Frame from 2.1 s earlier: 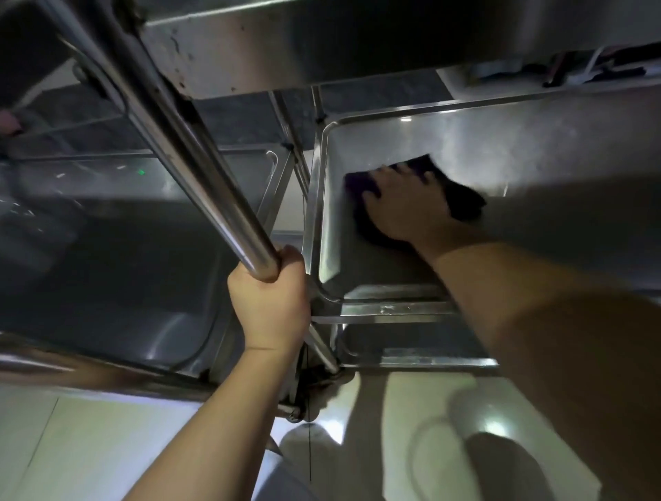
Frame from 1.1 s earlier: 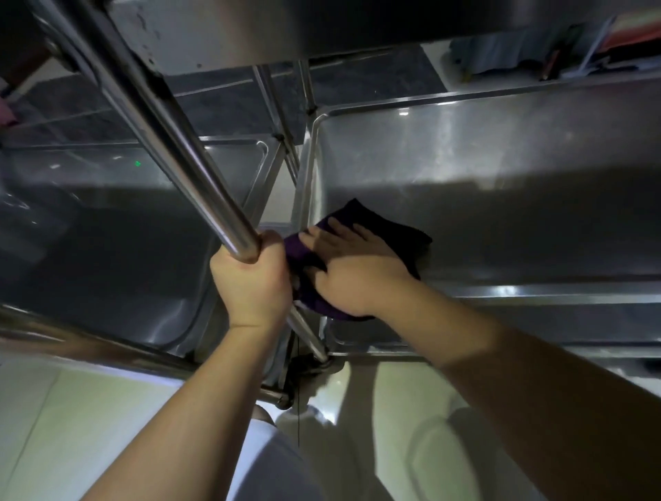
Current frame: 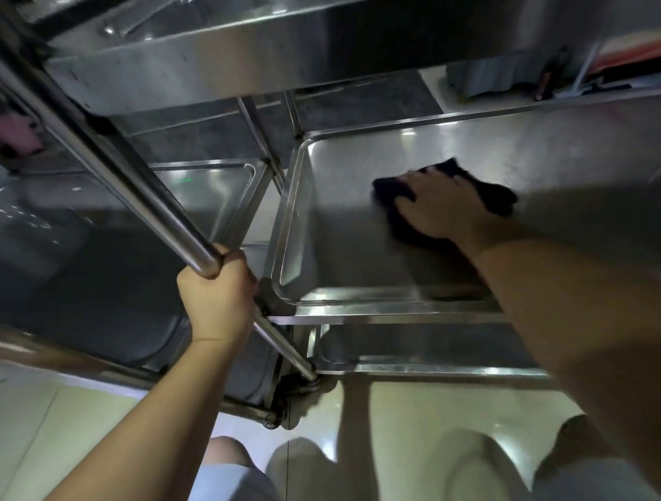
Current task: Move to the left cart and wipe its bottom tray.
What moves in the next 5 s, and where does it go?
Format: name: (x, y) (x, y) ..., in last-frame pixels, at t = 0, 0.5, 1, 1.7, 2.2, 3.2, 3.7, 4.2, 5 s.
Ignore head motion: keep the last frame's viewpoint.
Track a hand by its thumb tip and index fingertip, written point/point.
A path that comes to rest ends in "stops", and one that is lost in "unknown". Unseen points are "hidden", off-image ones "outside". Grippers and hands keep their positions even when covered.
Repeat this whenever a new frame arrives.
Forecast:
dark purple cleaning cloth: (439, 200) (420, 270) (460, 285) (598, 286) (600, 287) (536, 209) outside (569, 237) (573, 232)
left hand: (239, 258)/(242, 273) (238, 257)/(245, 276) (239, 263)/(249, 278) (270, 313)/(253, 314) (463, 274)/(448, 258) (463, 256)/(444, 238) (470, 258)/(443, 242) (470, 260)/(443, 245) (462, 260)/(434, 244)
right hand: (400, 196)/(400, 181) (372, 269)/(375, 233) (417, 293)/(414, 262) (547, 284)/(535, 253) (549, 278)/(535, 243) (494, 208)/(489, 182) outside (531, 240)/(514, 209) (539, 235)/(521, 202)

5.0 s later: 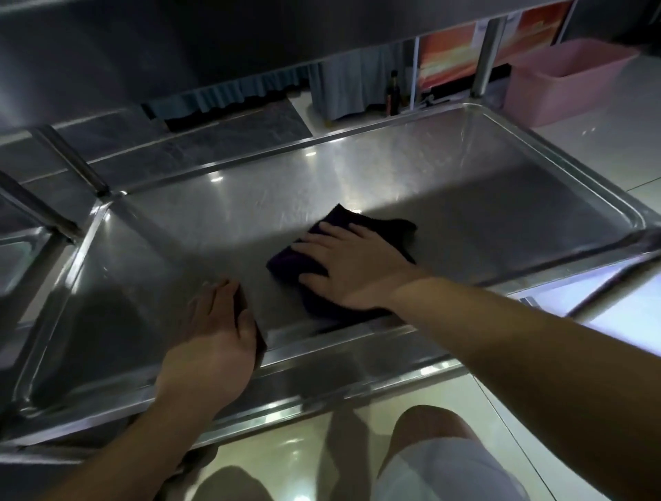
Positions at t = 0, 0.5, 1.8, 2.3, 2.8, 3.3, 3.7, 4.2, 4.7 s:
dark purple cleaning cloth: (339, 260) (528, 175) (563, 244) (376, 310) (427, 288) (394, 297) (391, 297) (314, 355) (301, 493)
left hand: (239, 311)/(227, 295) (243, 310)/(233, 290) (243, 312)/(230, 300) (242, 312)/(231, 300) (241, 313)/(230, 297) (238, 321)/(221, 305) (240, 311)/(231, 304) (238, 301)/(241, 274) (192, 454)/(207, 421)
right hand: (302, 272)/(295, 238) (487, 163)/(495, 153) (514, 227)/(528, 210) (340, 327)/(345, 298) (386, 276)/(399, 254) (357, 282)/(372, 255) (350, 290)/(359, 262) (282, 355)/(303, 343) (273, 479)/(292, 476)

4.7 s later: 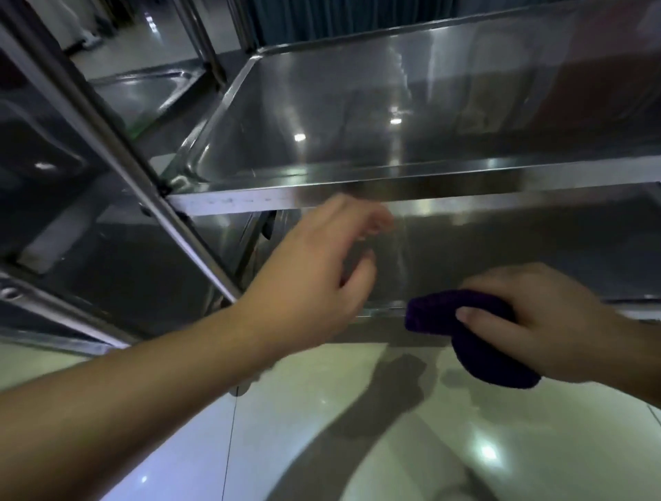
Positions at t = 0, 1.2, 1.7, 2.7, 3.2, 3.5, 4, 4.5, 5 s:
dark purple cleaning cloth: (490, 333) (301, 311) (296, 256) (297, 247) (389, 290) (469, 271) (313, 287) (461, 296) (492, 297)
left hand: (361, 254)/(386, 223) (248, 271)/(247, 271) (246, 273)/(245, 286) (245, 273)/(241, 288) (246, 273)/(244, 286) (244, 273)/(242, 287) (244, 276)/(244, 286) (243, 272)/(247, 280) (314, 352)/(312, 354)
right hand: (459, 304)/(465, 322) (266, 312)/(278, 304) (260, 255)/(270, 241) (264, 243)/(272, 226) (361, 291)/(365, 266) (439, 257)/(457, 242) (283, 293)/(283, 268) (438, 302)/(434, 280) (464, 302)/(456, 276)

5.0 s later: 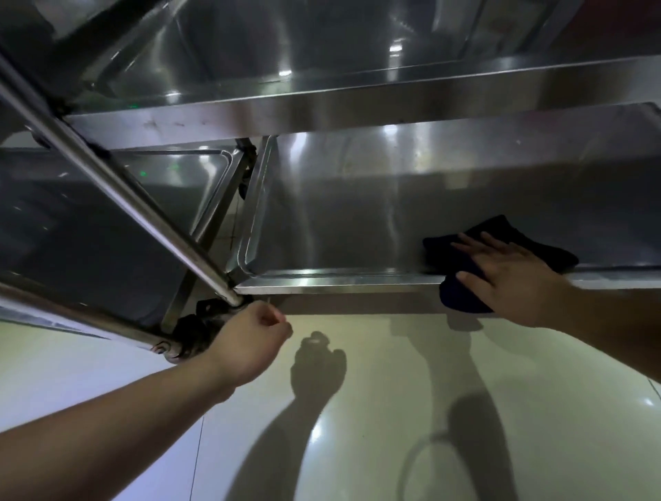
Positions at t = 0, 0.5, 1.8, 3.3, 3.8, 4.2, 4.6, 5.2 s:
dark purple cleaning cloth: (492, 263) (468, 260) (430, 225) (650, 247) outside (659, 212) (561, 195) outside
left hand: (287, 326)/(285, 328) (375, 246)/(369, 231) (374, 234)/(372, 233) (437, 237)/(419, 232) (484, 247)/(470, 227) stops
right hand: (460, 269)/(452, 240) (441, 262)/(430, 235) (400, 228)/(397, 203) (609, 238)/(610, 211) (648, 230)/(637, 206) (620, 190)/(628, 177) (535, 193)/(528, 175) outside

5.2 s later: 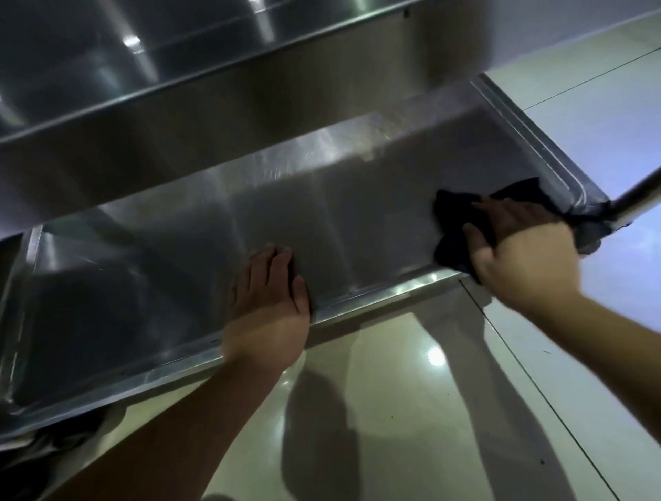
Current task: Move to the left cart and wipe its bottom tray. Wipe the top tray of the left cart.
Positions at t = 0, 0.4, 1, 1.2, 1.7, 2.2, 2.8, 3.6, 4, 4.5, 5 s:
dark purple cleaning cloth: (506, 229) (440, 258) (326, 317) (261, 345) (326, 485) hidden hidden hidden hidden hidden hidden
left hand: (294, 278)/(283, 257) (289, 279)/(283, 257) (249, 281)/(253, 273) (176, 321)/(184, 292) (153, 436)/(167, 394) unknown
right hand: (472, 225)/(482, 209) (411, 267)/(416, 249) (288, 325)/(301, 311) (209, 359)/(232, 340) (263, 468)/(310, 459) unknown

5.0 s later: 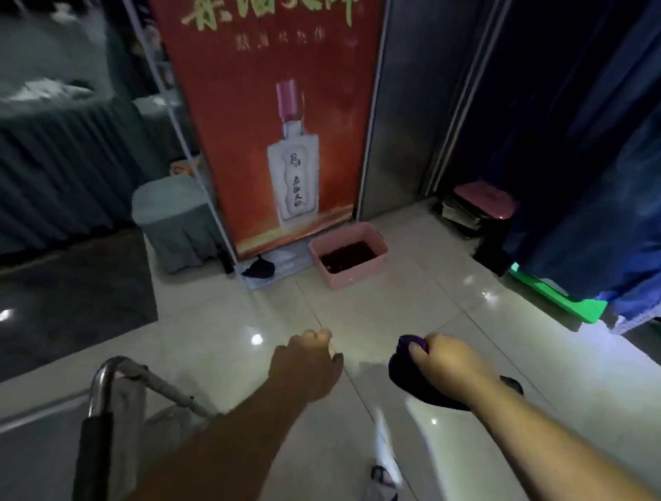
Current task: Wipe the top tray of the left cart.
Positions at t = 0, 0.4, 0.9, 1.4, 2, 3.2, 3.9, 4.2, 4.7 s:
dark purple cleaning cloth: (436, 375) (330, 262) (229, 204) (133, 180) outside outside (53, 370) (73, 391) (125, 430)
left hand: (342, 350)/(328, 334) (260, 283)/(245, 277) (170, 221)/(160, 224) (74, 209)/(61, 219) outside (11, 334)/(35, 348) (110, 344)/(128, 352) (132, 363)/(147, 370) (164, 401)/(171, 413)
right hand: (413, 340)/(430, 363) (307, 249)/(325, 262) (211, 195)/(226, 202) (114, 174)/(127, 177) outside outside (66, 380)/(60, 372) (85, 400)/(75, 393) (138, 433)/(133, 435)

